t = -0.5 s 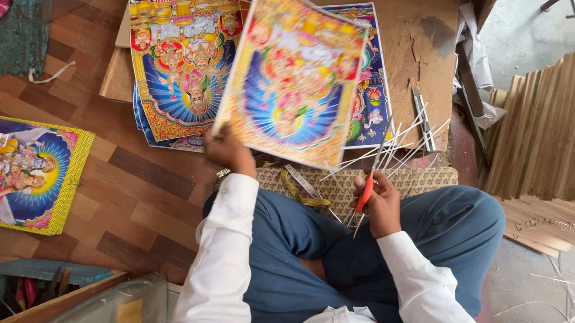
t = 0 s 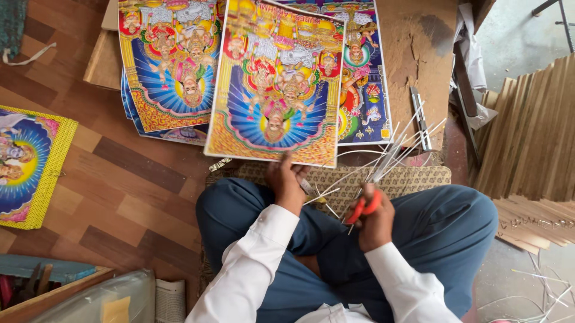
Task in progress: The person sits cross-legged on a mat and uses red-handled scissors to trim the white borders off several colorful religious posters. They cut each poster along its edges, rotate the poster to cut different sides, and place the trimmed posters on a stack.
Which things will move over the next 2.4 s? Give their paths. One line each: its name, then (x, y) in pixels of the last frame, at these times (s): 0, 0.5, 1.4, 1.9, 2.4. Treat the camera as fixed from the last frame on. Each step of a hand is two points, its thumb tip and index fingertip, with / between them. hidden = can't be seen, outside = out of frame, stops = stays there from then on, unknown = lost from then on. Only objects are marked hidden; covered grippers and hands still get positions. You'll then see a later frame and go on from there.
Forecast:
red-handled scissors: (370, 188) (357, 195) (346, 189) stops
left hand: (288, 151)/(288, 150) (306, 155)/(309, 158) (327, 151)/(326, 146) stops
right hand: (370, 185)/(360, 184) (372, 189)/(344, 195) (341, 196)/(333, 192) stops

